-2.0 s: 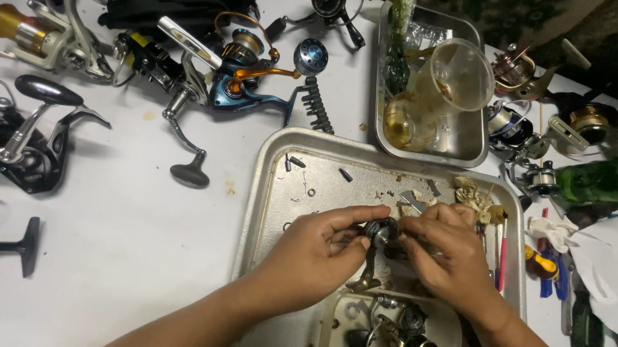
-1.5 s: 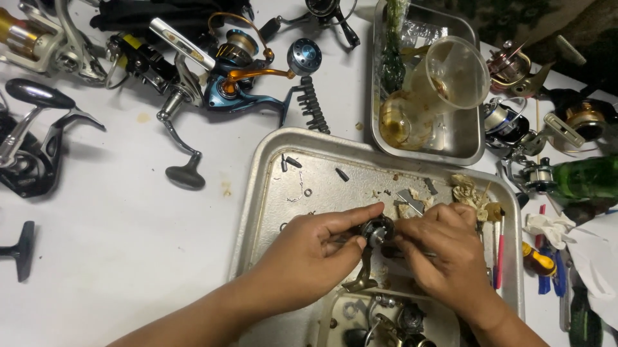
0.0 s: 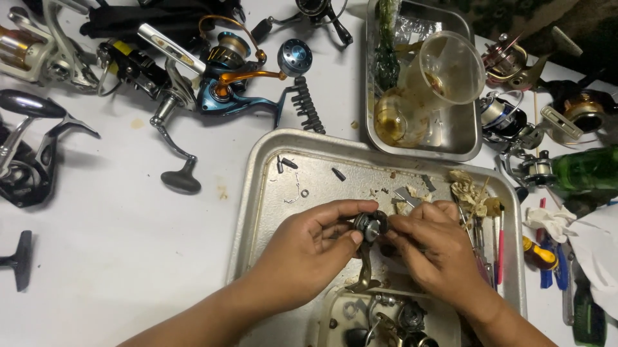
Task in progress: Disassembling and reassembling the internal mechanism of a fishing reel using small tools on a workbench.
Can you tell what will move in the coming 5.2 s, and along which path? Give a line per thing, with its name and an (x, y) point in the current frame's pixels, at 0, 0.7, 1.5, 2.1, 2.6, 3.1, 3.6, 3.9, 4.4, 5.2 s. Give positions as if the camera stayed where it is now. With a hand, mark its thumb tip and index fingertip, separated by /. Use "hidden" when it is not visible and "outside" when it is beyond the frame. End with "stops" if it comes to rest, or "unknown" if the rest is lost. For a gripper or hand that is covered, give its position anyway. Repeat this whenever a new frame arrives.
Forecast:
open fishing reel body with bronze foot: (370, 228) (370, 229) (366, 224) (368, 227) (365, 238) (366, 238) (371, 242) (373, 246) (371, 243) (374, 240)
left hand: (359, 238)/(379, 209) (359, 241)/(380, 211) (352, 230)/(374, 204) (354, 234)/(373, 203) (353, 239)/(374, 212) (366, 252)/(378, 208) (372, 258)/(381, 202) (373, 269)/(380, 196) (368, 266)/(375, 192) (370, 261)/(385, 212)
right hand: (391, 234)/(386, 222) (391, 235)/(386, 220) (390, 232)/(390, 221) (392, 233)/(389, 230) (389, 248)/(390, 243) (390, 254)/(391, 249) (390, 249)/(398, 256) (389, 254)/(399, 266) (387, 256)/(390, 251) (388, 249)/(381, 248)

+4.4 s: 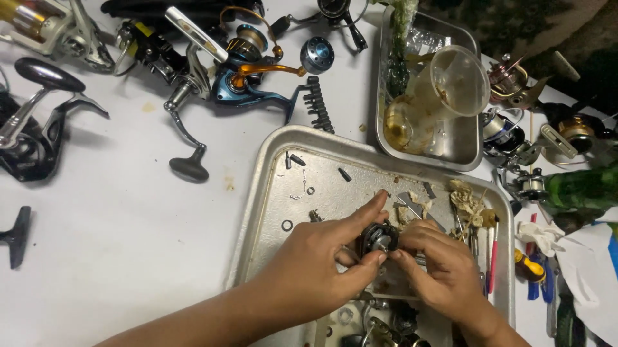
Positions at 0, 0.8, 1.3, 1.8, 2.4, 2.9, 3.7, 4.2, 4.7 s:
open fishing reel body with bronze foot: (380, 241) (381, 239) (377, 230) (377, 230) (347, 188) (337, 183) (335, 197) (350, 197) (365, 201)
screwdriver with dark red handle: hidden hidden hidden hidden hidden (485, 265) (485, 265) (485, 265) (558, 226)
left hand: (379, 262)/(388, 191) (380, 258)/(395, 211) (378, 249)/(388, 212) (373, 242)/(384, 217) (341, 193)/(340, 169) (335, 188)/(329, 162) (329, 205)/(330, 180) (344, 207)/(349, 184) (363, 212)/(367, 183)
right hand: (393, 256)/(395, 252) (392, 250)/(385, 249) (394, 244)/(391, 240) (400, 249)/(400, 226) (419, 248)/(415, 232) (545, 281)/(541, 270) (491, 254)/(480, 242) (487, 274)/(472, 257) (562, 229)/(539, 226)

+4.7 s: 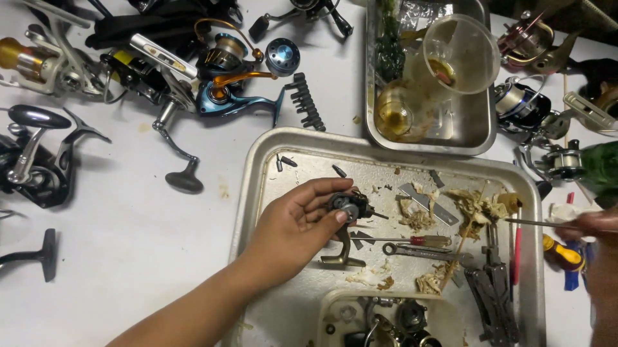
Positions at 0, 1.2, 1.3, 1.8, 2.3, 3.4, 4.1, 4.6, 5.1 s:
open fishing reel body with bronze foot: (349, 209) (356, 226) (357, 226) (358, 226) (359, 227) (361, 227) (361, 227) (360, 227) (355, 219)
screwdriver with dark red handle: (579, 226) (435, 278) (440, 281) (440, 294) (441, 296) (438, 282) (444, 296) (443, 292) (501, 189)
left hand: (345, 222)/(352, 189) (350, 240)/(361, 192) (349, 239)/(361, 193) (352, 240)/(365, 201) (352, 239)/(367, 209) (354, 239)/(367, 210) (354, 241)/(368, 210) (354, 241)/(369, 211) (351, 235)/(362, 204)
right hand: (593, 224)/(566, 220) (400, 257)/(424, 271) (398, 255)/(394, 257) (407, 261)/(386, 251) (403, 257)/(381, 242) (403, 262)/(438, 272) (400, 257)/(377, 240) (402, 256)/(382, 240) (465, 226)/(482, 177)

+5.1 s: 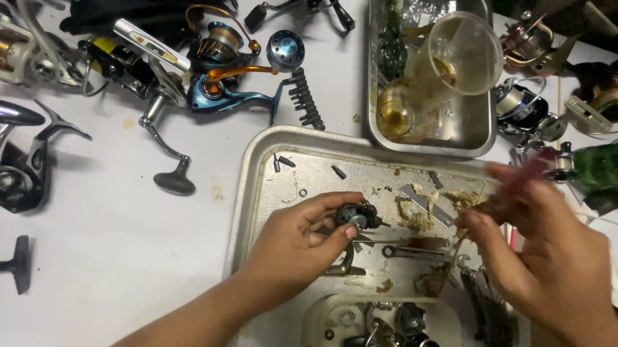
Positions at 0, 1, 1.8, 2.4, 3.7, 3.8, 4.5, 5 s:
open fishing reel body with bronze foot: (357, 219) (365, 228) (369, 226) (366, 225) (360, 227) (360, 227) (343, 207) (335, 198)
screwdriver with dark red handle: (509, 190) (404, 234) stops
left hand: (353, 236)/(364, 204) (359, 247)/(373, 204) (361, 249)/(374, 201) (359, 246)/(367, 194) (355, 232)/(366, 206) (354, 231)/(365, 208) (335, 208)/(340, 192) (330, 208)/(338, 177)
right hand: (470, 227)/(489, 177) (394, 242)/(393, 232) (394, 233)/(390, 223) (393, 232)/(388, 228) (399, 238)/(392, 231) (400, 238)/(392, 230) (431, 235)/(435, 210) (373, 248)/(364, 229)

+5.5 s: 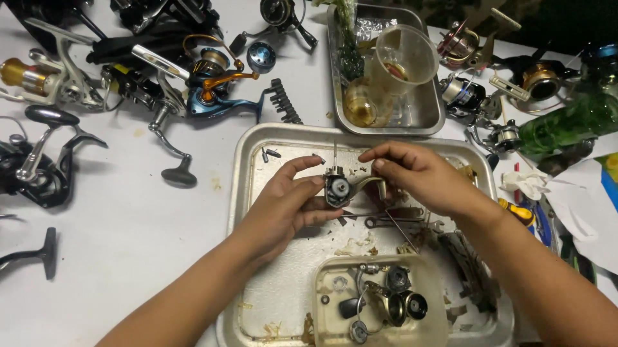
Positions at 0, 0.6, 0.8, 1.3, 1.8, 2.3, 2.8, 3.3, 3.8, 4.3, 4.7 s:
open fishing reel body with bronze foot: (338, 188) (333, 186) (329, 182) (294, 143) (288, 137) (265, 145) (259, 141) (256, 141) (263, 145) (258, 148) (257, 148)
small brass pinion gear: hidden hidden hidden (298, 202) (298, 202) (298, 202) (298, 202) (298, 202) (298, 202) (298, 202) (314, 199)
left hand: (316, 184)/(319, 167) (320, 180)/(324, 162) (317, 175)/(324, 161) (282, 146)/(286, 127) (273, 136)/(280, 117) (249, 145)/(259, 127) (242, 143)/(251, 124) (240, 141)/(240, 123) (249, 146)/(246, 134) (243, 141)/(250, 129) (243, 142)/(250, 127)
right hand: (380, 165)/(364, 160) (348, 136)/(332, 130) (341, 127)/(325, 117) (402, 133)/(400, 130) (368, 170)/(366, 161) (296, 175)/(299, 171) (356, 140)/(350, 128) (331, 182)/(327, 174) (313, 188)/(308, 182) (307, 188)/(301, 184) (293, 208)/(291, 188)

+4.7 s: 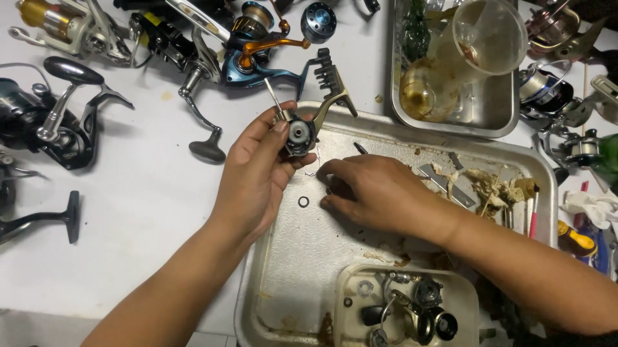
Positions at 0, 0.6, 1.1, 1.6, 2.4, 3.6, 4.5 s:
open fishing reel body with bronze foot: (298, 134) (315, 151) (343, 179) (357, 198) (361, 202) (364, 206) (365, 209)
small brass pinion gear: (352, 196) (386, 197) (442, 182) (429, 171) (420, 176) (391, 201) (390, 205)
left hand: (285, 126)/(292, 107) (307, 138)/(320, 116) (344, 186)/(357, 155) (353, 204)/(369, 181) (357, 206)/(376, 187) (358, 210)/(375, 190) (362, 214)/(380, 192)
right hand: (327, 202)/(327, 179) (396, 204)/(383, 188) (459, 194)/(445, 172) (435, 186)/(430, 162) (428, 187)/(420, 164) (398, 212)/(399, 195) (397, 215)/(394, 191)

